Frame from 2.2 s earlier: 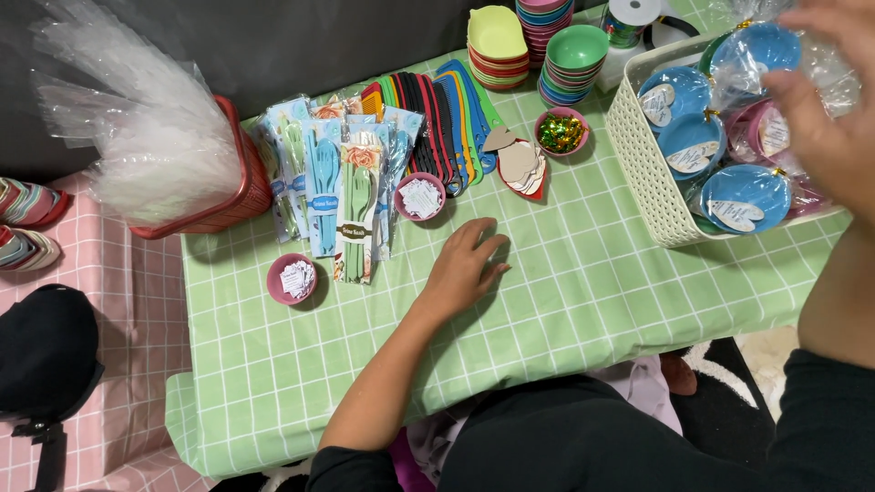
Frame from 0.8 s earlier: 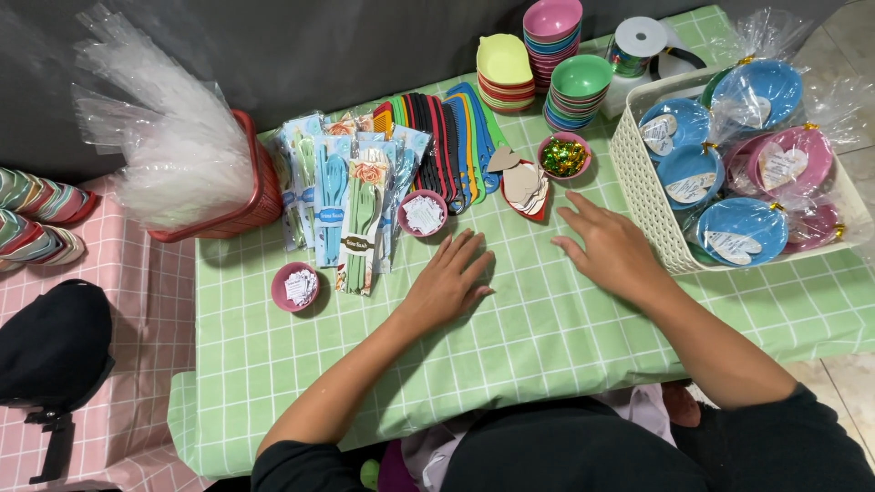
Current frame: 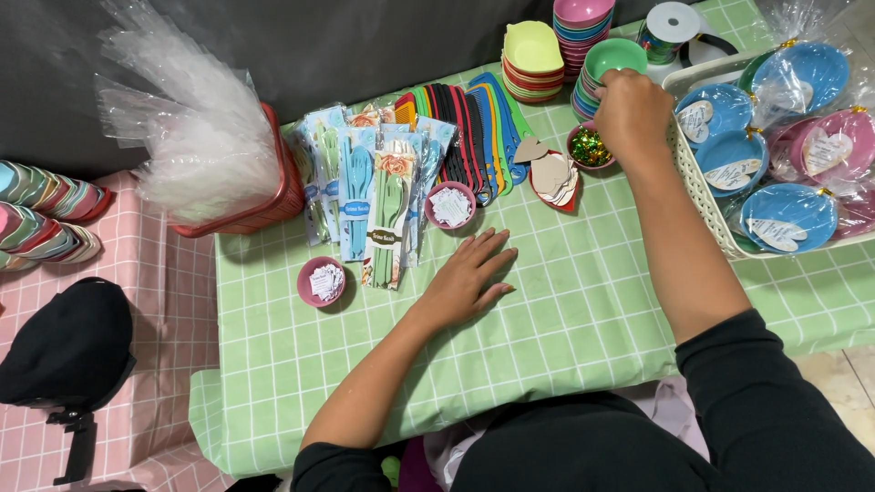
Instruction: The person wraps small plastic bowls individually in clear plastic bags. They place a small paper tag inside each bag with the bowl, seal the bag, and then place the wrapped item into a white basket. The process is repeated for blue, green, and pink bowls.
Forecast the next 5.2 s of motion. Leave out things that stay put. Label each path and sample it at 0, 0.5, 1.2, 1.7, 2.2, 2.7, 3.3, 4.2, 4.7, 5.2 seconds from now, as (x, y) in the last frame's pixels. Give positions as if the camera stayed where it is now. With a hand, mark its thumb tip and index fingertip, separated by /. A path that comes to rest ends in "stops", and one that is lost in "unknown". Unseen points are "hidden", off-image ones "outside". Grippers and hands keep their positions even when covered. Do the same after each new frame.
small green plastic bowl: (614, 59) (600, 111) (610, 224) (605, 227) (595, 230) (595, 230) (595, 230) (595, 230) (595, 230) (576, 235)
clear plastic bag: hidden hidden hidden (148, 155) (405, 235) (497, 294) (495, 281) (495, 298) (500, 299) (517, 286)
left hand: (510, 287)/(515, 250) (505, 289)/(510, 253) (217, 208)/(164, 189) (141, 178)/(147, 177) (348, 212)/(336, 192) (491, 265)/(486, 261) (489, 247)/(474, 253) (480, 248)/(471, 257) (471, 246)/(469, 261) (473, 241)/(475, 253)
right hand: (602, 100)/(606, 96) (587, 146)/(586, 142) (595, 251)/(602, 250) (591, 254)/(597, 250) (585, 270)/(597, 239) (524, 266)/(516, 222) (509, 250)/(497, 218) (516, 265)/(525, 262) (512, 260)/(515, 264) (564, 214)/(555, 197)

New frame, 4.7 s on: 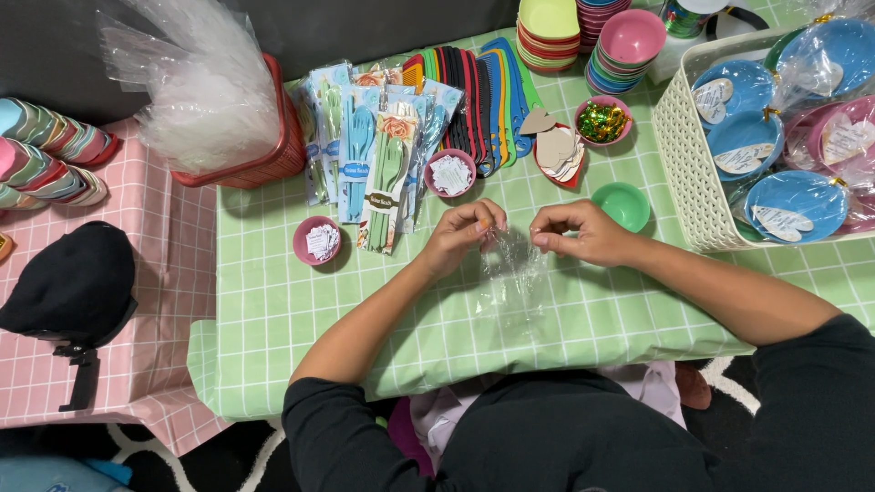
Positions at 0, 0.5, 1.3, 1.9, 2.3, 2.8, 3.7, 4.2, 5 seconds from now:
small green plastic bowl: (621, 208) (601, 217) (567, 171) (531, 190) (523, 197) (522, 202) stops
clear plastic bag: (515, 277) (533, 266) (537, 264) (529, 253) (517, 262) (526, 268) stops
heart-shaped paper tag: (537, 122) (537, 122) (537, 122) (537, 122) (537, 122) (537, 122) (537, 122) (531, 141) (522, 172)
left hand: (490, 221)/(486, 237) (492, 216)/(492, 229) (505, 220)/(508, 226) (503, 219)/(507, 218) (504, 222)/(500, 214) (506, 226)/(499, 177) stops
right hand: (532, 239)/(534, 243) (591, 195)/(583, 176) (595, 161)/(593, 153) (553, 174)/(548, 164) (532, 205)/(525, 167) (538, 196)/(520, 166) (550, 153)/(547, 132) (529, 137)/(538, 111) (529, 156)/(511, 160)

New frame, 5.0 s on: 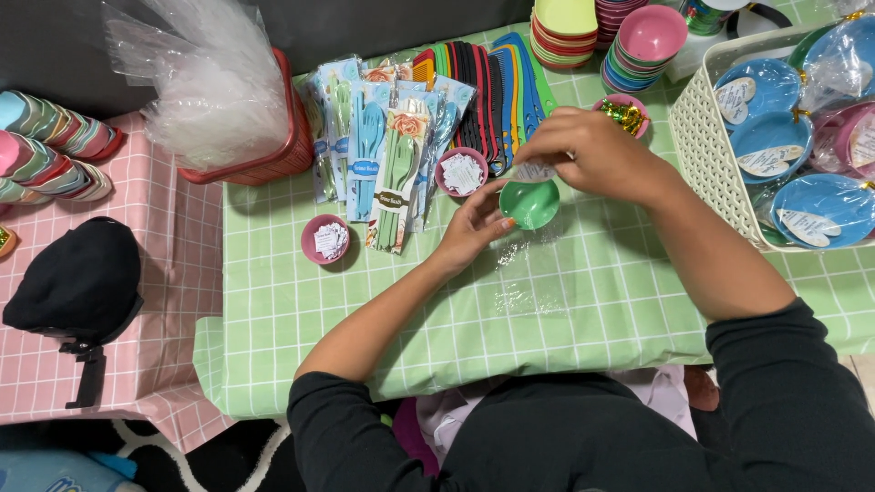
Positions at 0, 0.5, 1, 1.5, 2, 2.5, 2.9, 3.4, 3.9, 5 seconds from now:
small green plastic bowl: (529, 202) (523, 209) (526, 205) (531, 199) (526, 209) (526, 213) (528, 220) (524, 223) (528, 240) (510, 263)
clear plastic bag: (530, 268) (527, 269) (528, 268) (536, 261) (530, 263) (531, 261) (530, 262) (528, 259) (529, 258) (511, 257)
heart-shaped paper tag: (533, 169) (523, 206) (525, 199) (528, 193) (527, 202) (527, 206) (529, 213) (526, 214) (532, 233) (513, 259)
left hand: (514, 225)/(508, 178) (512, 225)/(507, 178) (515, 225)/(509, 177) (516, 224)/(509, 176) (513, 221)/(510, 179) (512, 219)/(513, 186) (513, 219)/(517, 190) (510, 217)/(501, 208) (515, 220)/(501, 216) (512, 201)/(496, 191)
right hand: (540, 153)/(522, 157) (525, 193)/(514, 201) (517, 175)/(517, 174) (557, 195)/(544, 150) (551, 215)/(532, 180) (550, 205)/(525, 184) (552, 208)/(525, 191) (545, 208)/(550, 204) (543, 209)/(549, 211) (517, 225)/(524, 219)

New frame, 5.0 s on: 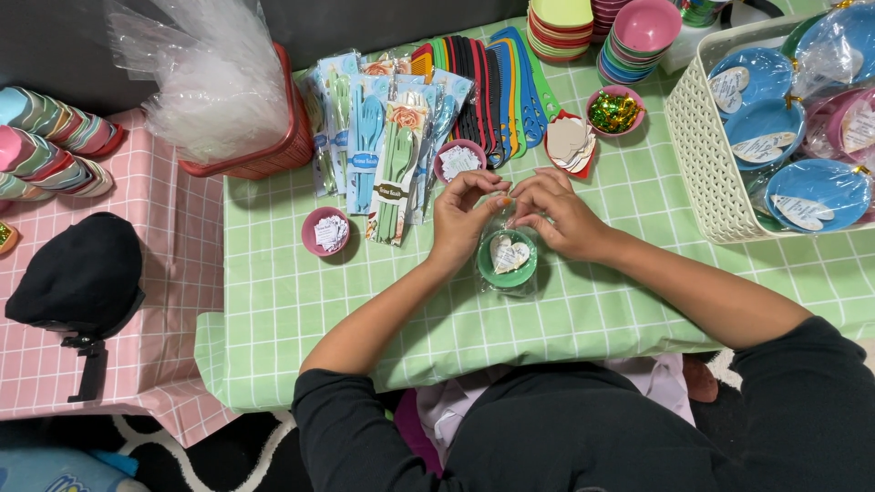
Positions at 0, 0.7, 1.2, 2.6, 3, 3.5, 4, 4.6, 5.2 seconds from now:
small green plastic bowl: (507, 258) (545, 197) (544, 223) (531, 261) (528, 272) (524, 261) (517, 221) (519, 233) (519, 243)
clear plastic bag: (509, 253) (548, 195) (547, 221) (538, 242) (536, 251) (529, 241) (520, 206) (519, 222) (519, 235)
heart-shaped paper tag: (510, 254) (543, 194) (546, 219) (535, 254) (533, 267) (529, 257) (519, 214) (519, 226) (518, 239)
left hand: (509, 197)/(493, 188) (508, 222)/(504, 218) (513, 222)/(521, 192) (522, 235)/(531, 207) (526, 249)/(541, 216) (525, 238)/(540, 219) (500, 207)/(505, 183) (521, 214)/(516, 193) (519, 217)/(510, 215)
right hand: (515, 221)/(521, 215) (574, 156)/(583, 157) (557, 172)/(547, 175) (562, 170)/(571, 156) (554, 199)/(540, 179) (550, 199)/(563, 189) (561, 175)/(554, 150) (523, 209)/(514, 192) (524, 211)/(512, 208)

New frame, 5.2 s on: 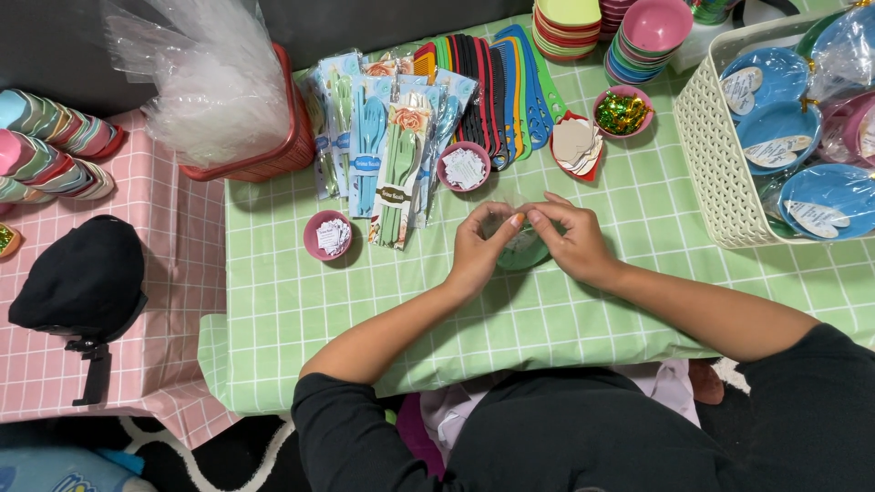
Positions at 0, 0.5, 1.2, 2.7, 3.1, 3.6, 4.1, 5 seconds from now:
small green plastic bowl: (522, 245) (527, 246) (525, 249) (538, 268) (543, 260) stops
heart-shaped paper tag: (521, 241) (526, 243) (525, 246) (538, 272) (543, 262) stops
left hand: (522, 218)/(513, 215) (502, 204)/(490, 190) (509, 207)/(502, 200) (515, 213)/(508, 201) (515, 219)/(493, 191) (517, 221)/(512, 216) (518, 221)/(513, 212) (525, 226)/(506, 200)
right hand: (527, 212)/(515, 210) (534, 207)/(520, 212) (533, 206)/(521, 210) (523, 233)/(527, 242) (529, 220)/(533, 231) stops

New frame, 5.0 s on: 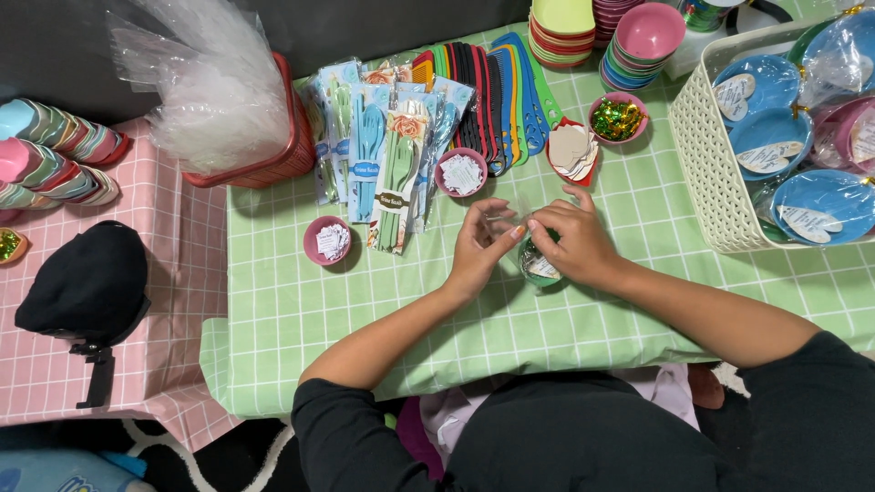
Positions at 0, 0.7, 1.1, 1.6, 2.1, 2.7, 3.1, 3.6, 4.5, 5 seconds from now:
left hand: (525, 230)/(506, 203) (527, 229)/(517, 214) (523, 228)/(518, 223) (522, 227)/(516, 219) (525, 229)/(517, 219) (522, 228)/(517, 224) (525, 227)/(523, 224) (523, 228)/(525, 227) (520, 226)/(514, 220) (517, 226)/(518, 224)

